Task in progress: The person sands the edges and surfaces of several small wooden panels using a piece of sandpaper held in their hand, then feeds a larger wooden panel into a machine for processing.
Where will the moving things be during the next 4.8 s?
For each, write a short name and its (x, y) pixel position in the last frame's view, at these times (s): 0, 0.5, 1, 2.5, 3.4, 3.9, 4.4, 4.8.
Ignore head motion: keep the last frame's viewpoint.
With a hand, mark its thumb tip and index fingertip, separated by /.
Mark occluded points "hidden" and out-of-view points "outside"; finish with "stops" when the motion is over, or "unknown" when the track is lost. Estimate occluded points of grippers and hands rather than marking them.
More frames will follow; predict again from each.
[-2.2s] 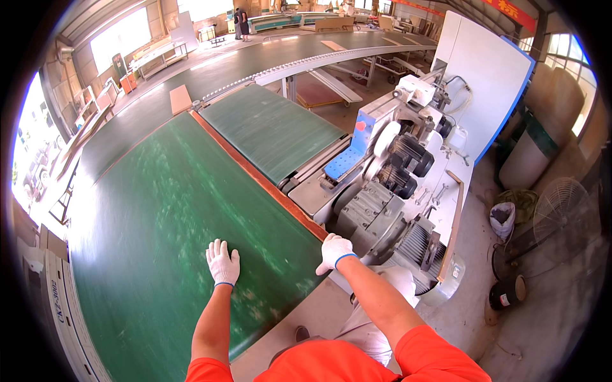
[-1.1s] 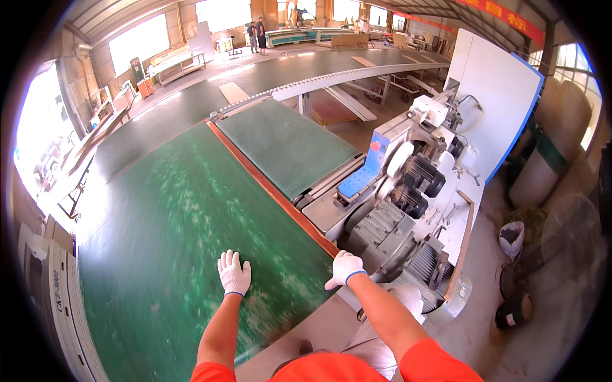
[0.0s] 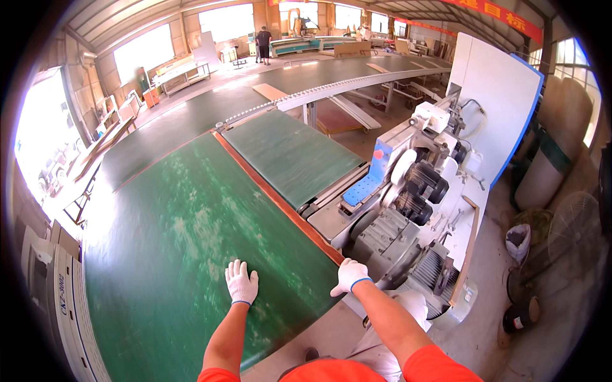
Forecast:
narrow wooden panel with white label: hidden hidden hidden (377, 193) (377, 193) (337, 230) (272, 291) (231, 264)
left hand: (254, 273)/(243, 263) (252, 272)/(242, 262) (253, 271)/(243, 262) (252, 273)/(242, 263) (298, 258)/(279, 240) (307, 271)/(296, 247) (224, 324)/(218, 293) (282, 265)/(267, 250)
right hand: (334, 294)/(351, 264) (333, 294)/(349, 264) (334, 295)/(348, 265) (336, 295)/(347, 265) (331, 296)/(348, 265) (310, 289)/(318, 260) (309, 295)/(317, 262) (305, 323)/(299, 306)

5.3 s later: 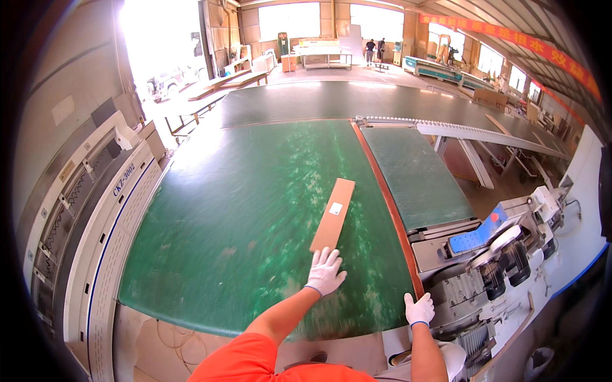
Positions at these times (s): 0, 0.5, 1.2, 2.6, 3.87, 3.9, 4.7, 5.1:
narrow wooden panel with white label: (333, 215) (464, 142) stops
narrow plain wooden panel: hidden hidden hidden hidden (436, 261) (436, 261) (381, 282) (369, 253)
left hand: (344, 274)/(341, 260) (327, 268)/(322, 255) (330, 267)/(325, 256) (333, 268)/(328, 256) (393, 285)/(387, 252) (397, 285)/(392, 251) (305, 286)/(320, 254) (376, 295)/(379, 269)
right hand: (407, 296)/(429, 294) (405, 295)/(427, 292) (404, 294)/(427, 292) (404, 294)/(426, 291) (403, 294)/(423, 286) (401, 293)/(422, 285) (384, 297)/(405, 279) (372, 315)/(375, 306)

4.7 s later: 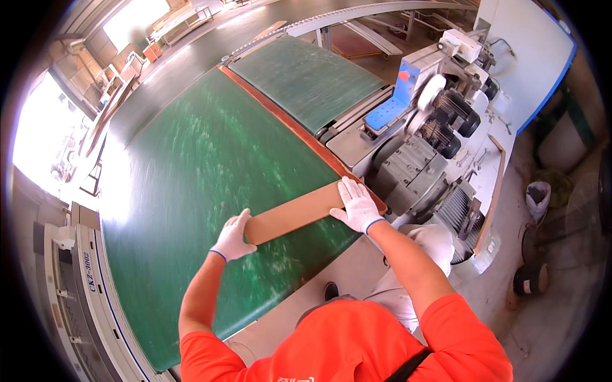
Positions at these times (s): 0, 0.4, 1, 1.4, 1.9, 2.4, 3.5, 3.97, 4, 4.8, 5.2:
narrow plain wooden panel: (296, 212) (246, 200) (234, 19) stops
wide wooden panel with white label: hidden hidden hidden hidden hidden hidden (325, 144) (325, 144) (325, 144) (356, 134) (294, 206)
left hand: (253, 247)/(246, 210) (322, 216)/(309, 189) (319, 220)/(307, 199) (297, 216)/(284, 201) (285, 217)/(273, 203) (281, 217)/(270, 204) (281, 216)/(269, 204) (281, 216)/(269, 204) (281, 216)/(269, 203) (338, 191)/(318, 155) (298, 255)/(291, 212)
right hand: (331, 213)/(341, 183) (328, 239)/(325, 228) (359, 191)/(373, 193) (360, 190)/(374, 195) (360, 190)/(374, 195) (360, 190)/(374, 195) (360, 190)/(374, 195) (360, 190)/(374, 195) (360, 190)/(374, 195) (349, 197)/(366, 180) (327, 216)/(335, 186)

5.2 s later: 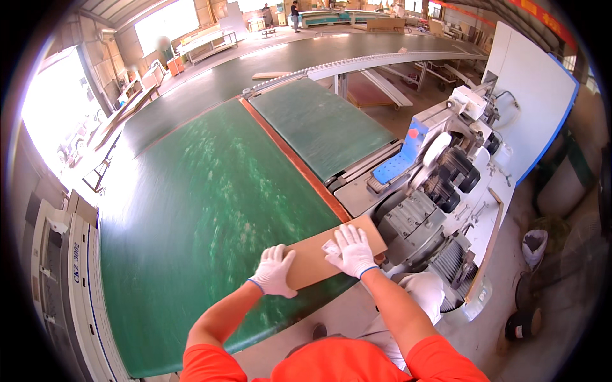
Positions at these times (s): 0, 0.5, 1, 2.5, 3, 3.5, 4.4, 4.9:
wide wooden panel with white label: (325, 254) (295, 264) (250, 240) (203, 120) stops
left hand: (294, 293)/(292, 252) (250, 284)/(261, 249) (302, 266)/(294, 241) (261, 248)/(248, 237) (263, 247)/(251, 236) stops
right hand: (326, 259)/(336, 232) (324, 263)/(334, 234) (307, 289)/(307, 279) (359, 243)/(373, 241) stops

